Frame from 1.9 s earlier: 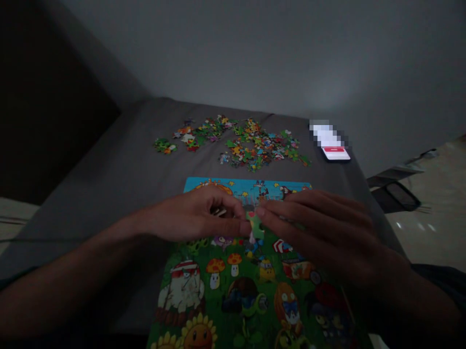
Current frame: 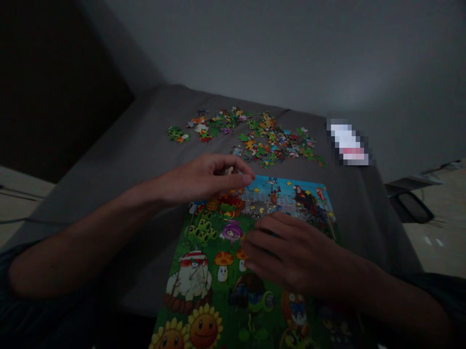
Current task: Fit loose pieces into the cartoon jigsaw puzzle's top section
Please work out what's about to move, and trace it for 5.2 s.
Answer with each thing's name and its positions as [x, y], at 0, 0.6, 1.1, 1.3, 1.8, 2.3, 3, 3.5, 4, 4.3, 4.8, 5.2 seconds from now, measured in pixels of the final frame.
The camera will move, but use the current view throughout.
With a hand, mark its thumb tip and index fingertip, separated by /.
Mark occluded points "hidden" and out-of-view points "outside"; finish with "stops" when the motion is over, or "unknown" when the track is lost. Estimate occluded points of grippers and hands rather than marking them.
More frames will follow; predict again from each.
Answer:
purple puzzle piece: hidden [253, 193] [264, 199] [264, 204] [279, 198] [324, 240] [335, 296] [331, 297] hidden hidden hidden hidden
gray puzzle piece with cream back: [230, 172] [241, 187] [232, 177] [233, 164] [235, 164] [232, 161] [235, 167] [238, 172] [247, 186] [251, 203] [265, 201] [260, 205]
left hand: [253, 182]/[252, 184] [245, 199]/[264, 174] [251, 174]/[257, 163] [245, 168]/[251, 155] [245, 171]/[252, 158] [243, 162]/[244, 154] [244, 176]/[251, 160] [244, 180]/[253, 172] [253, 195]/[265, 172] [258, 201]/[272, 174] [256, 225]/[276, 191] [259, 219]/[268, 199]
right hand: [245, 259]/[247, 254] [255, 239]/[254, 233] [280, 214]/[270, 216] [290, 226]/[274, 223] [295, 204]/[287, 207] [344, 251]/[341, 256] [381, 346]/[351, 333] [373, 331]/[334, 318] [374, 322]/[338, 302] [297, 226]/[284, 205] [278, 217]/[270, 220] [280, 214]/[274, 214]

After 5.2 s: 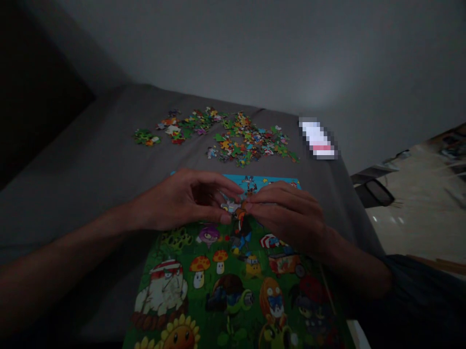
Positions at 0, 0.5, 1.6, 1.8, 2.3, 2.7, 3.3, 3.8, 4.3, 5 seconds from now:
left hand: [231, 221]/[241, 200] [233, 224]/[239, 200] [232, 208]/[238, 203] unknown
right hand: [252, 213]/[244, 215] [238, 212]/[235, 200] [234, 205]/[234, 204] [241, 200]/[234, 200] [243, 212]/[231, 208] [242, 216]/[230, 214] [238, 224]/[232, 215] [236, 227]/[233, 218] [240, 224]/[231, 217] [238, 222]/[232, 217]

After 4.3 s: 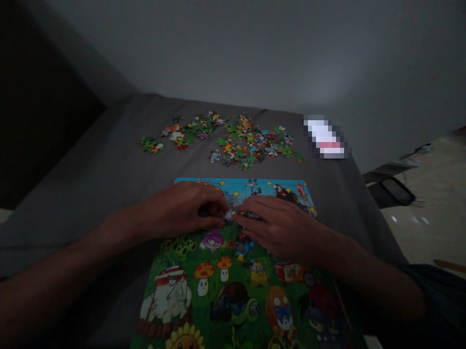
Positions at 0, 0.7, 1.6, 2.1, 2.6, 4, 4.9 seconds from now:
gray and light blue puzzle piece: [215, 156] [216, 156] [236, 198] [241, 212] [277, 201] [250, 209] [251, 210]
left hand: [222, 222]/[221, 219] [215, 162]/[216, 147] [233, 202]/[248, 186] [234, 211]/[247, 187] [215, 170]/[221, 166] [221, 181]/[226, 182] [227, 220]/[243, 215]
right hand: [244, 229]/[235, 222] [242, 227]/[235, 222] [251, 207]/[238, 202] [248, 215]/[235, 208] [280, 203]/[288, 199] [255, 227]/[250, 224] [271, 217]/[258, 213]

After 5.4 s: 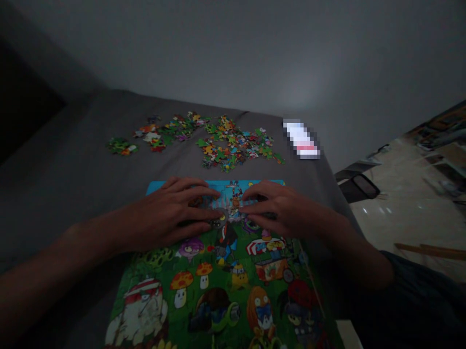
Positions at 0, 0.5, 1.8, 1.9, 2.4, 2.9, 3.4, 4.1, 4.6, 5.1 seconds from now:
dark green and blue puzzle piece: hidden hidden hidden hidden hidden [232, 165] [241, 183] [235, 199] [224, 227] [219, 234]
left hand: [208, 225]/[224, 216] [205, 217]/[218, 210] [200, 190]/[207, 184] [200, 188]/[206, 182] [212, 169]/[219, 163] [226, 172]/[228, 164] [212, 137]/[205, 142] [179, 180]/[193, 178] [183, 184]/[195, 179] [187, 187]/[198, 182]
right hand: [249, 215]/[239, 214] [258, 199]/[243, 199] [238, 180]/[231, 173] [235, 178]/[227, 168] [233, 178]/[231, 180] [230, 176]/[229, 160] [244, 182]/[238, 178] [234, 211]/[235, 199] [226, 234]/[220, 222] [226, 259]/[216, 246]

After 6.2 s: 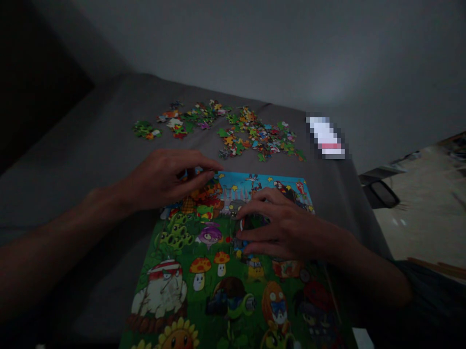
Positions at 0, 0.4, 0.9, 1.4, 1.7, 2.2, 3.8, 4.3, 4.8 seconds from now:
dark green and blue puzzle piece: [238, 228] [237, 228] [229, 204] [231, 212] [240, 237] hidden [235, 325] [227, 300] [227, 303]
left hand: [211, 175]/[222, 173] [214, 178]/[222, 173] [233, 210]/[235, 197] [229, 222]/[230, 210] [227, 224]/[228, 207] unknown
right hand: [244, 254]/[240, 244] [237, 253]/[239, 240] [238, 233]/[222, 216] [241, 227]/[229, 216] [247, 247]/[237, 237] [286, 330]/[286, 344] outside [244, 332]/[232, 325] [246, 336]/[233, 329]

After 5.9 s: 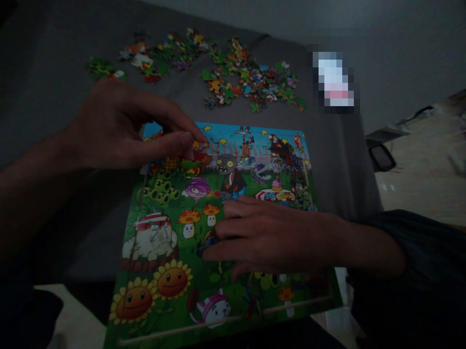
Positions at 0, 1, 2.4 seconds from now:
left hand: [195, 140]/[197, 137] [195, 136]/[191, 141] [201, 122]/[213, 119]
right hand: [228, 274]/[210, 258] [226, 273]/[217, 263] [255, 123]/[247, 115]

